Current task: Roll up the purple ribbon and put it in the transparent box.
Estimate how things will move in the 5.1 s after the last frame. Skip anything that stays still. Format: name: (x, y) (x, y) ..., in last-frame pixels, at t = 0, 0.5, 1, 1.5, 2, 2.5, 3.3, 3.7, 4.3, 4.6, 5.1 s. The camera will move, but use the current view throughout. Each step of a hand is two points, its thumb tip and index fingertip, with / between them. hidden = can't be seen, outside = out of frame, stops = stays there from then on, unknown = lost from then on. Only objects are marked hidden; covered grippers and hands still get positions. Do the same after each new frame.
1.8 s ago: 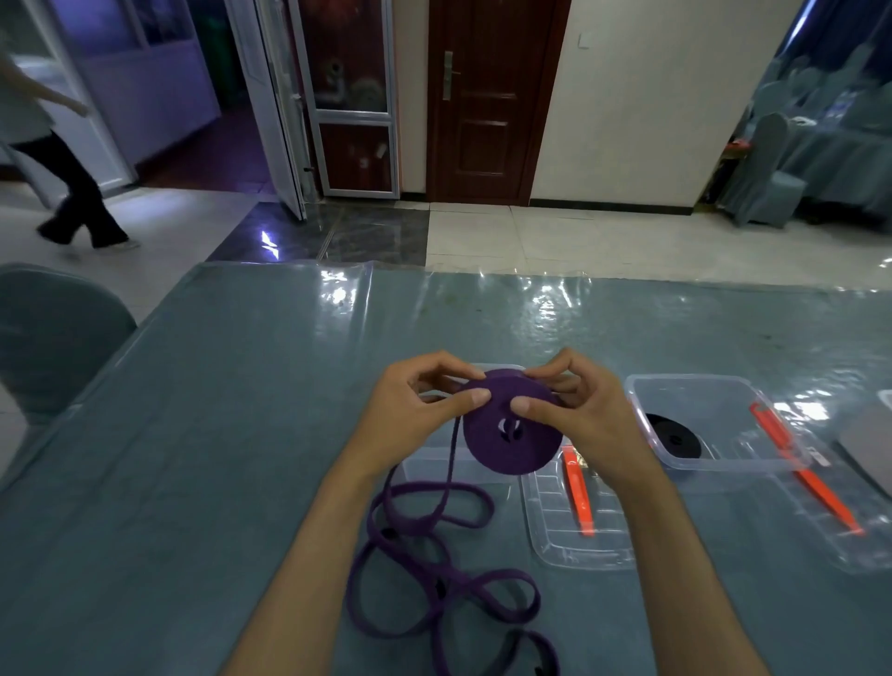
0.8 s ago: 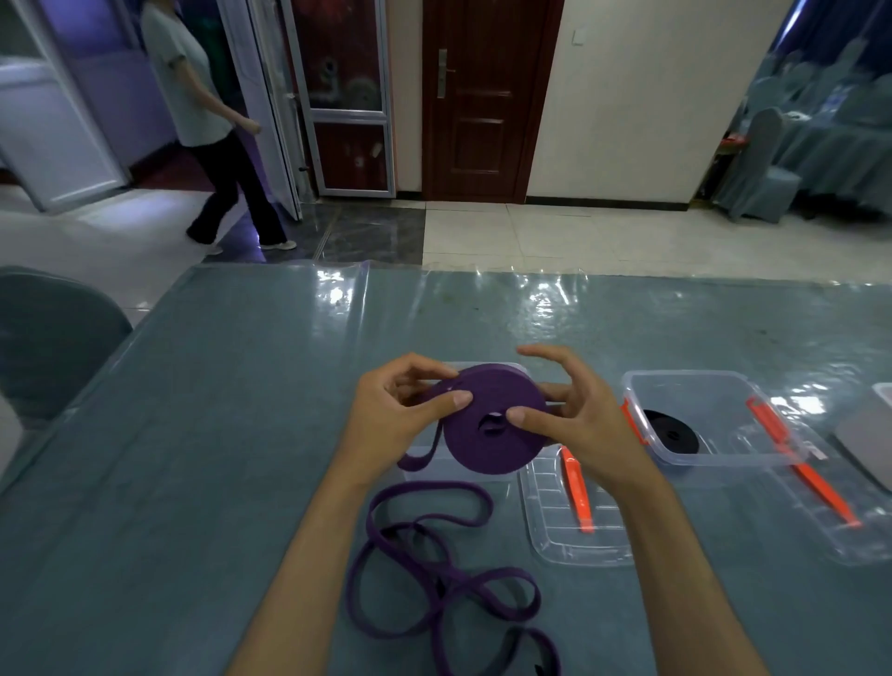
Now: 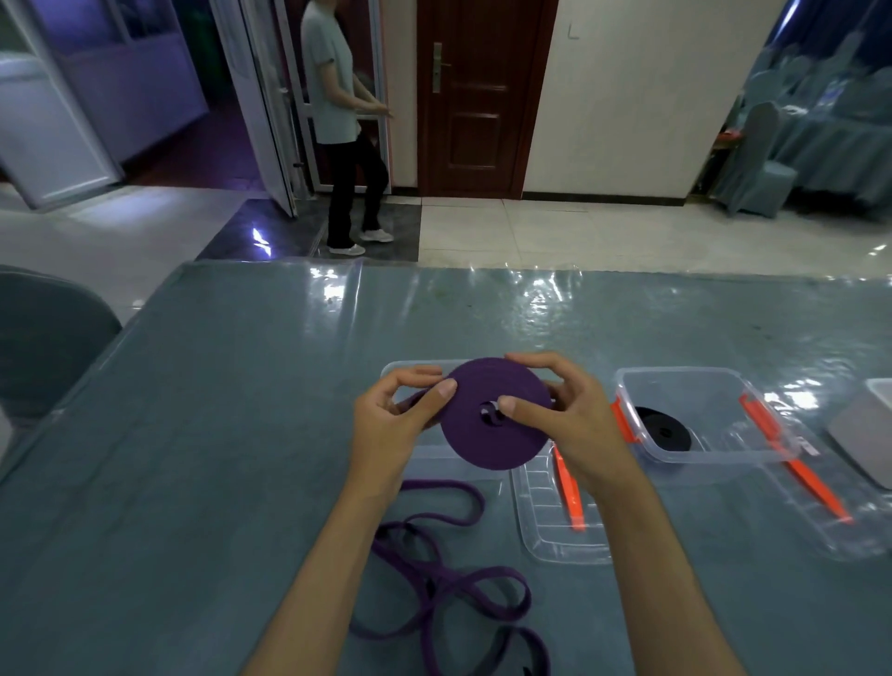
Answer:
purple ribbon: (495, 413) (495, 394) (473, 387) (455, 424) (451, 436) (455, 426) stops
purple ribbon: (439, 577) (439, 577) (439, 577) (439, 577) (439, 577) (439, 577) (446, 584) (450, 581) (456, 609) (458, 613) (462, 618)
left hand: (448, 386)/(439, 381) (452, 396)/(447, 379) (447, 381)/(437, 370) (439, 422)/(431, 414) (435, 431)/(429, 425) (423, 423)/(427, 418) (391, 540)/(389, 500) (407, 535)/(410, 515) (502, 496)/(491, 463) (515, 484)/(511, 460) (522, 474)/(515, 448)
right hand: (501, 402)/(512, 355) (505, 389)/(527, 359) (505, 385)/(494, 364) (477, 416)/(473, 421) (470, 429)/(471, 435) (501, 429)/(492, 419) (463, 522)/(479, 509) (486, 519)/(489, 502) (524, 459)/(526, 441) (523, 459)/(523, 446) (524, 440)/(530, 434)

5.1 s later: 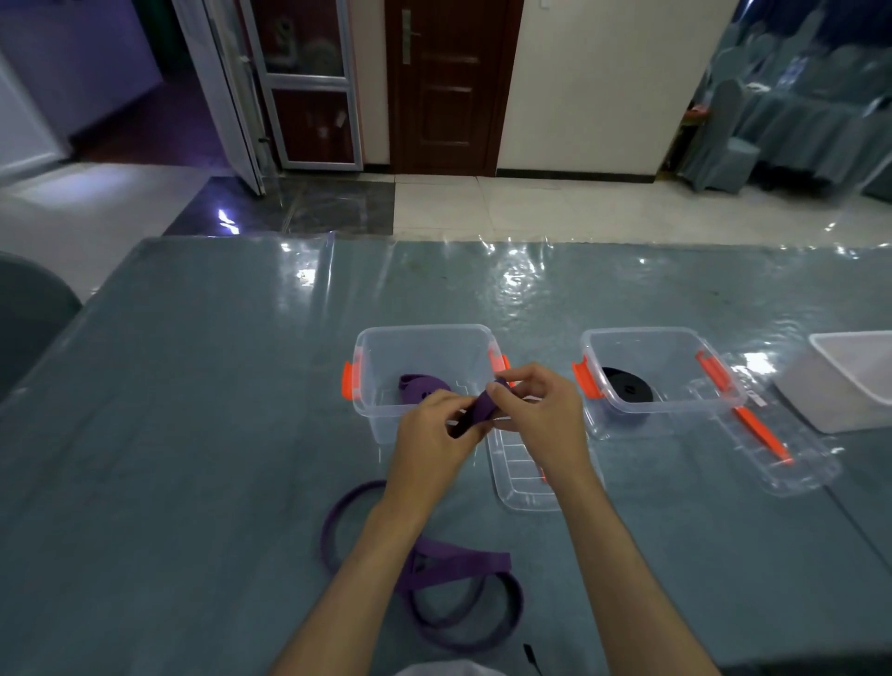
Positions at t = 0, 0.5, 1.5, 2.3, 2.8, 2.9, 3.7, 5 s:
purple ribbon: (439, 555) (424, 497) (443, 449) (429, 434) (425, 454) (428, 441) (458, 327) (483, 328)
left hand: (491, 419)/(485, 395) (463, 374)/(454, 357) (435, 334)/(436, 315) (446, 322)/(439, 295) (444, 324)/(429, 312) (438, 325)/(429, 317) (439, 311)/(426, 289) (465, 329)/(460, 298)
right hand: (493, 388)/(498, 382) (474, 361)/(476, 363) (458, 330)/(464, 334) (468, 326)/(474, 305) (453, 331)/(467, 315) (450, 327)/(460, 302) (466, 311)/(479, 299) (497, 329)/(516, 323)

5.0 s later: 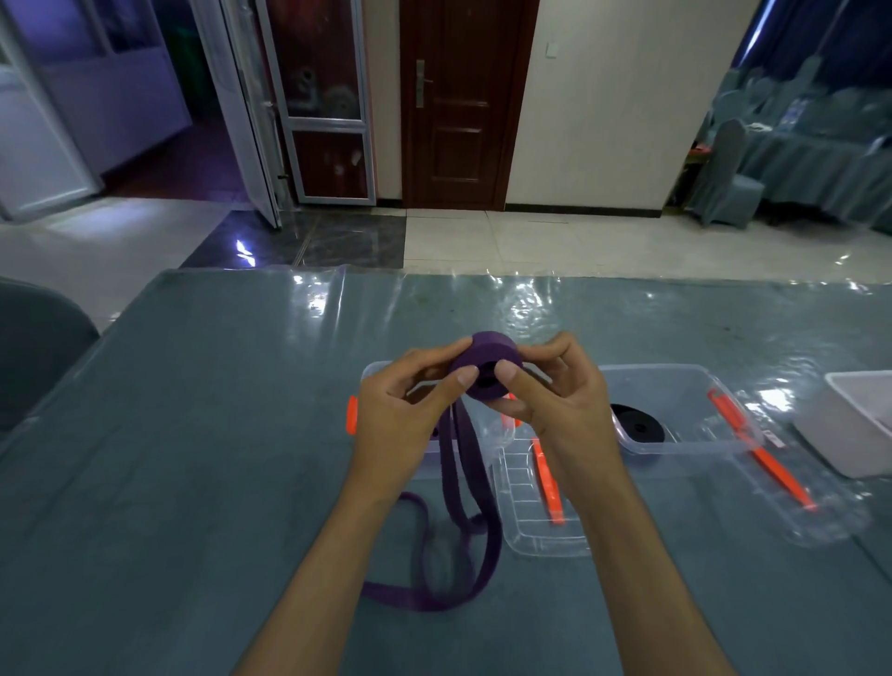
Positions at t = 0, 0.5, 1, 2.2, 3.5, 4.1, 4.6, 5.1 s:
purple ribbon: (488, 367) (488, 387) (509, 372) (503, 357) (502, 368) (492, 328) (480, 357) (483, 341)
left hand: (467, 372)/(463, 341) (466, 379)/(458, 365) (484, 373)/(486, 346) (477, 344)/(474, 321) (498, 372)/(482, 318) (467, 323)/(456, 278) (455, 346)/(447, 315) (447, 345)/(441, 302)
right hand: (500, 373)/(519, 366) (509, 395)/(526, 376) (528, 379)/(540, 369) (519, 359)/(542, 339) (516, 357)/(535, 305) (518, 318)/(525, 299) (510, 343)/(521, 319) (512, 345)/(525, 320)

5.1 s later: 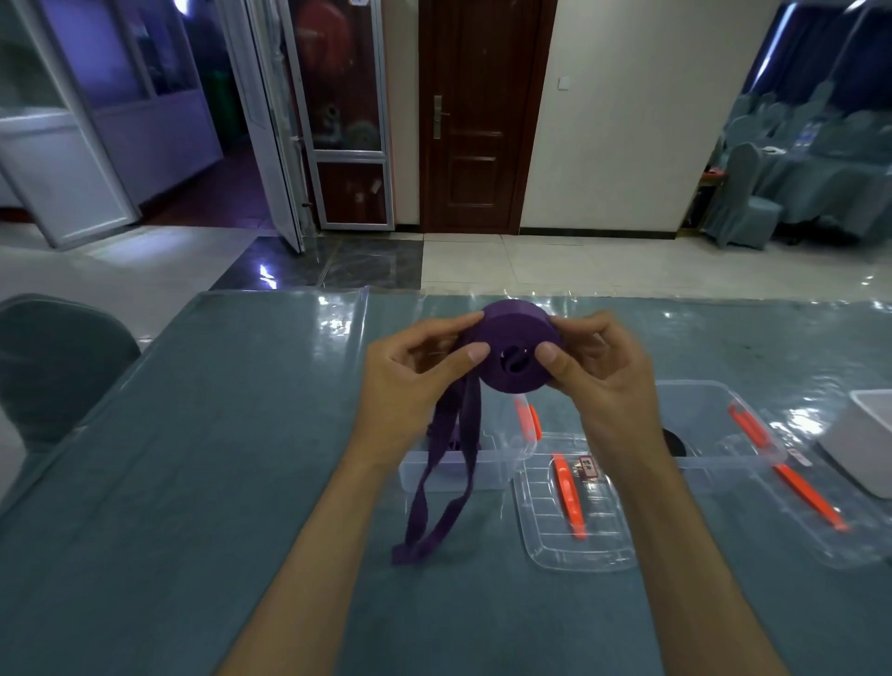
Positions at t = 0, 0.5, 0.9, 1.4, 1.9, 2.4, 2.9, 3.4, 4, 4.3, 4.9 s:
purple ribbon: (513, 347) (520, 339) (511, 336) (486, 357) (490, 361) (460, 369) (455, 370) (487, 383) (502, 368) (507, 372) (489, 361)
left hand: (480, 351)/(474, 313) (488, 338)/(479, 297) (473, 340)/(474, 306) (466, 353)/(455, 318) (469, 354)/(462, 317) (438, 371)/(413, 326) (406, 509)/(387, 510) (363, 489)/(376, 485) (332, 505)/(330, 508) (313, 465)/(330, 465) (340, 492)/(346, 485)
right hand: (539, 350)/(550, 328) (538, 323)/(552, 284) (533, 317)/(537, 286) (501, 345)/(516, 329) (504, 347)/(516, 313) (471, 356)/(468, 324) (476, 362)/(477, 328) (494, 369)/(498, 339) (511, 353)/(515, 327) (518, 357)/(524, 334) (508, 355)/(513, 325)

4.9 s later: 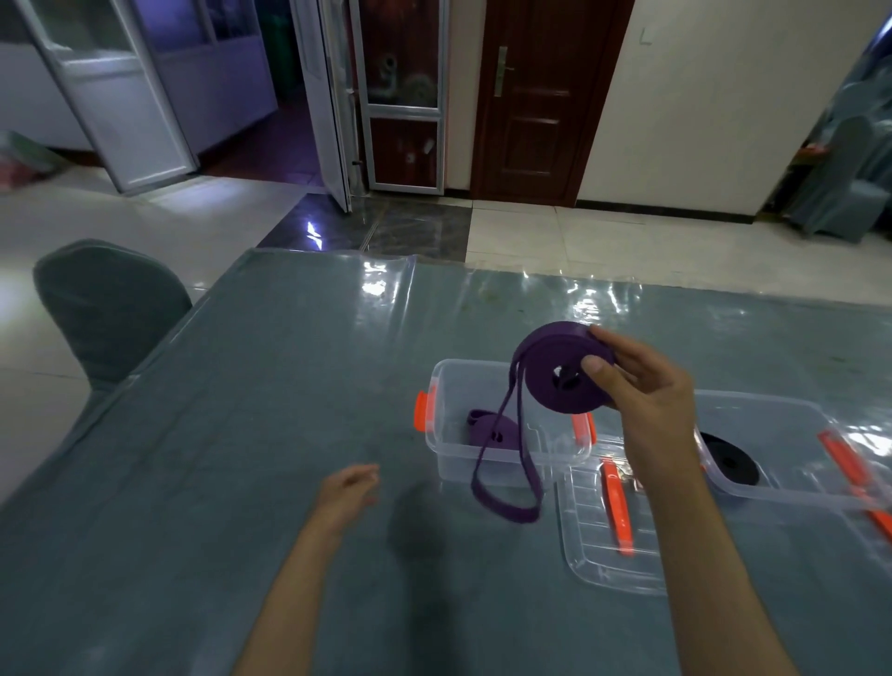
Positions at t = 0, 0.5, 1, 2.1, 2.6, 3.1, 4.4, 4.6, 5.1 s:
purple ribbon: (563, 368) (568, 380) (545, 392) (564, 401) (560, 421) (554, 419) (554, 435) (556, 425) (560, 433)
left hand: (377, 478)/(383, 471) (539, 382)/(542, 353) (522, 380)/(513, 340) (537, 387)/(533, 348) (534, 402)/(525, 376) (516, 409)/(513, 380) (516, 413)/(505, 400) (514, 411)/(513, 386) (510, 438)/(504, 406)
right hand: (589, 365)/(597, 329) (590, 369)/(593, 331) (564, 370)/(577, 343) (590, 397)/(613, 393) (575, 410)/(591, 384) (577, 410)/(589, 390) (565, 423)/(571, 381) (571, 415)/(578, 382) (569, 433)/(589, 391)

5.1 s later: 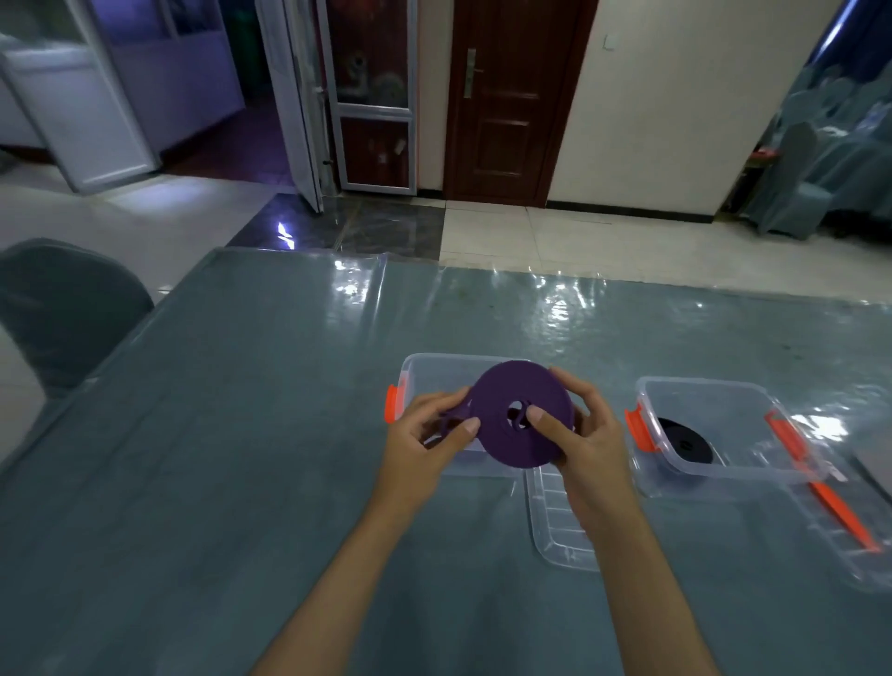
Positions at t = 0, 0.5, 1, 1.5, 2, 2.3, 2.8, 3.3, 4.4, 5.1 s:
purple ribbon: (519, 414) (491, 388) (474, 401) (464, 418) stops
clear lid with orange handle: (564, 509) (564, 509) (564, 509) (564, 509) (564, 509) (564, 509) (591, 509) (613, 520) (474, 403) (476, 399)
left hand: (472, 421)/(466, 391) (455, 393)/(448, 376) (456, 389)/(442, 383) (445, 410)/(437, 403) (451, 404)/(448, 390) (423, 440)/(412, 416) (421, 431)/(390, 404) (425, 433)/(393, 395) (405, 388)/(399, 380) (414, 398)/(414, 369)
right hand: (527, 414)/(546, 374) (507, 386)/(523, 371) (496, 395)/(495, 395) (478, 411)/(478, 422) (514, 385)/(512, 368) (580, 472)/(584, 452) (579, 502)/(594, 499) (609, 544)/(615, 509) (543, 404)/(553, 386) (547, 417)/(550, 401)

